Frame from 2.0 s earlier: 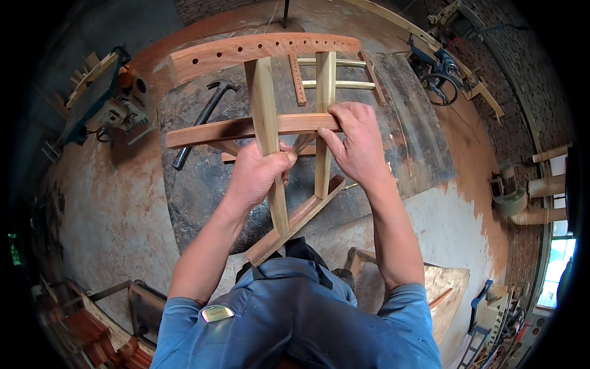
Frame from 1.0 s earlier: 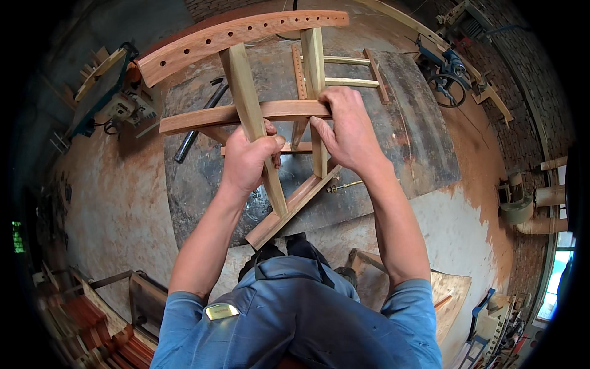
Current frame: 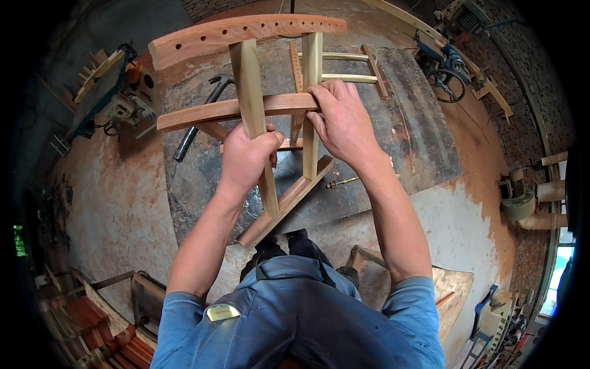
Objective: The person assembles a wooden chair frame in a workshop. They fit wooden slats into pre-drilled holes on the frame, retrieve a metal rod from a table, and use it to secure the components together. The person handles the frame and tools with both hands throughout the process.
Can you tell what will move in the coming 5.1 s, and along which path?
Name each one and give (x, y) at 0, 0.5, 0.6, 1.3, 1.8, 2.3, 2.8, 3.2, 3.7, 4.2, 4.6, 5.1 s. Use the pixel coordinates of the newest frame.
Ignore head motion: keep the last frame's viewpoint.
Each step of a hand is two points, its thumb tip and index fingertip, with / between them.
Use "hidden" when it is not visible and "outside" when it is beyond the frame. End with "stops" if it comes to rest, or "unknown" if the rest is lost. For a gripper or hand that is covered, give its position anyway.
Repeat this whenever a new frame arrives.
wooden frame with pale slats: (279, 120) (285, 107) (285, 105) (315, 110) (317, 114) (369, 164) (343, 216) (274, 214) (248, 191) (232, 171) (236, 126) (239, 125)
wooden frame with reddish slats: (251, 120) (254, 126) (254, 124) (249, 133) (249, 133) (254, 121) (250, 105) (235, 137) (195, 119) (220, 146) (229, 158) (236, 149)
left hand: (278, 136)/(271, 129) (279, 134)/(273, 123) (280, 133)/(275, 117) (304, 147)/(304, 115) (312, 165)/(307, 131) (248, 114)/(237, 101) (251, 85)/(226, 81) (241, 110)/(216, 107) (180, 113)/(164, 113) (217, 152)/(199, 132) (213, 166)/(201, 141) (210, 159)/(193, 108)
right hand: (314, 114)/(314, 90) (318, 122)/(329, 88) (321, 122)/(330, 90) (340, 108)/(363, 70) (392, 65)/(350, 62) (426, 98)/(387, 86) (421, 214)/(349, 197) (268, 141)/(252, 167) (228, 111)/(216, 121) (220, 89)/(211, 94) (202, 96)/(206, 89) (196, 113)/(201, 98)

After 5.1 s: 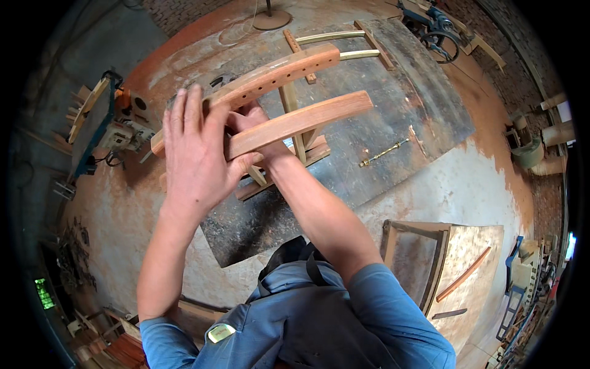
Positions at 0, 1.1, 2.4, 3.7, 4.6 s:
wooden frame with pale slats: (272, 115) (271, 122) (276, 171) (299, 187) (299, 187)
wooden frame with reddish slats: (281, 140) (282, 134) (273, 165) (297, 182) (297, 182)
brass connecting rod: (384, 152) (385, 150) (392, 139) (350, 163) (359, 171)
left hand: (253, 157)/(223, 103) (226, 154)/(219, 96) (246, 127)/(243, 108) (329, 187)/(328, 176) (335, 203)/(331, 198)
right hand: (222, 111)/(222, 94) (368, 170)/(369, 167) (390, 153)/(387, 150) (347, 179)/(343, 179) (367, 166)/(363, 171)

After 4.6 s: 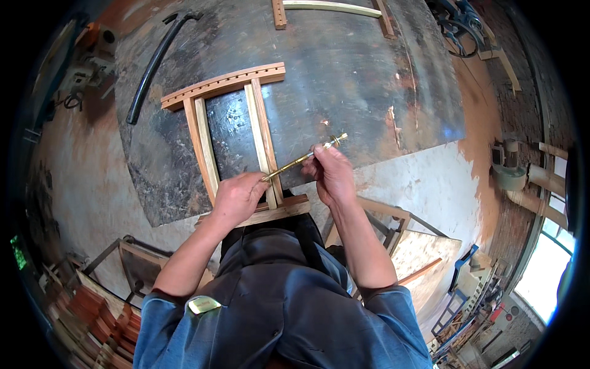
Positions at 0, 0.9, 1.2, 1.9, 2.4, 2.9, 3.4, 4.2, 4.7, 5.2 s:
brass connecting rod: (293, 164) (286, 173) (285, 175) (282, 175) (283, 174) (281, 174) (280, 174) (283, 169) stops
left hand: (266, 185)/(263, 177) (264, 196)/(265, 188) stops
right hand: (317, 146)/(312, 151) (306, 154)/(298, 156) (305, 156)/(296, 156) (304, 153)/(293, 155) (304, 154)/(294, 152) (304, 152)/(297, 151) (303, 152)/(295, 150) (304, 150)/(296, 149) (308, 143)/(300, 144) (308, 144)/(299, 144)

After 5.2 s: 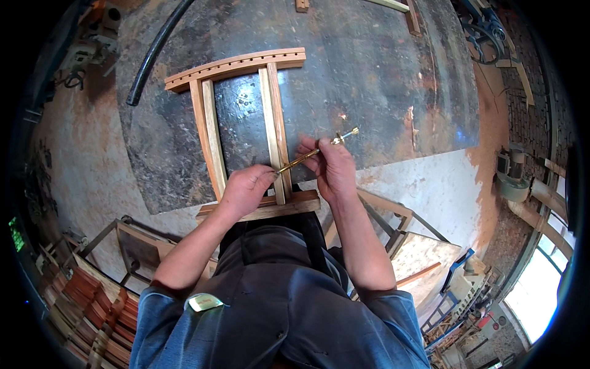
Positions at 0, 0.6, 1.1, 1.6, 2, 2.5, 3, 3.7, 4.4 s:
left hand: (273, 175)/(272, 171) (272, 175)/(271, 172) (271, 175)/(271, 172) (271, 175)/(271, 171) (268, 174)/(269, 174) (270, 178)/(269, 172) (267, 168)/(266, 164) (267, 157)/(266, 150) (266, 164)/(265, 160)
right hand: (324, 139)/(314, 138) (325, 139)/(315, 139) (323, 139)/(313, 139) (322, 141)/(313, 141) (321, 140)/(312, 140) (318, 141)/(311, 142) (319, 134)/(313, 134) (332, 152)/(329, 147) (324, 158)/(327, 156)

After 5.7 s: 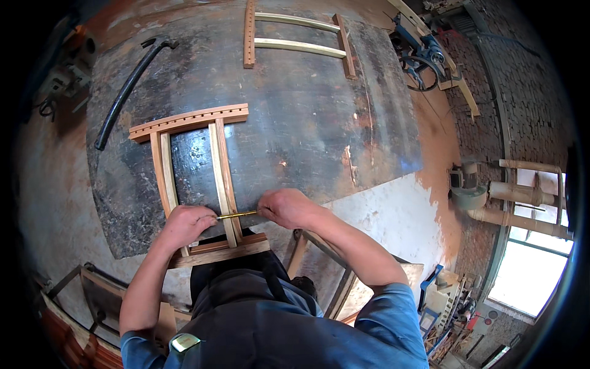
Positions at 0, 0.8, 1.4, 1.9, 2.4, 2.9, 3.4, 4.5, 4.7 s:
brass connecting rod: (234, 215) (237, 216) (230, 216) (227, 203) (225, 208) (230, 215) (229, 215) (220, 219) (218, 219)
steel bolt with brass nut: hidden hidden (263, 205) (281, 170) (288, 182) stops
steel bolt with brass nut: hidden hidden hidden hidden (207, 214) (211, 219) (210, 219) (206, 222) (199, 224)
left hand: (213, 221)/(213, 218) (215, 221)/(214, 219) (209, 221)/(210, 219) (205, 216)/(206, 212) (212, 218)/(214, 211) (210, 221)/(207, 217) (210, 224)/(205, 219) (198, 227)/(194, 225) (195, 226)/(192, 227)
right hand: (263, 213)/(266, 210) (265, 214)/(265, 210) (269, 206)/(269, 200) (285, 173)/(284, 166) (234, 213)/(229, 201) (235, 217)/(236, 213) (235, 217)/(234, 214) (225, 221)/(225, 217) (224, 221)/(225, 218)

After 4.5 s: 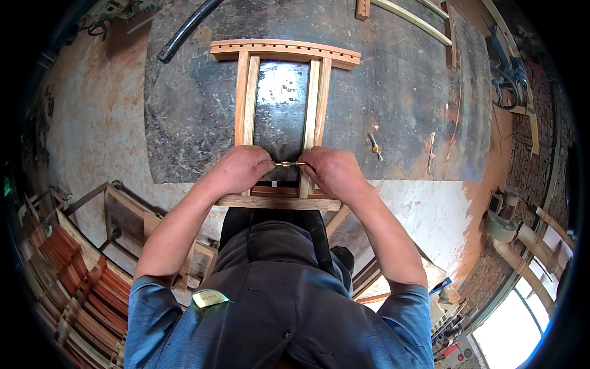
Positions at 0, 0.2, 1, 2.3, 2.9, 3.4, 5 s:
brass connecting rod: (299, 164) (297, 164) (288, 167) (287, 165) (287, 169) (309, 155) (293, 147)
steel bolt with brass nut: (281, 164) (273, 164) (266, 166) (267, 164) (267, 168) (260, 158) (218, 124)
left hand: (270, 167)/(265, 164) (269, 166)/(264, 165) (264, 170)/(259, 165) (260, 164)/(255, 164) (257, 167)/(252, 165) (248, 160)/(243, 161) (282, 157)/(285, 156)
right hand: (305, 168)/(306, 164) (304, 168)/(305, 165) (294, 170)/(297, 168) (295, 170)/(297, 165) (292, 174)/(294, 167) (307, 162)/(309, 155) (376, 153)/(384, 145)

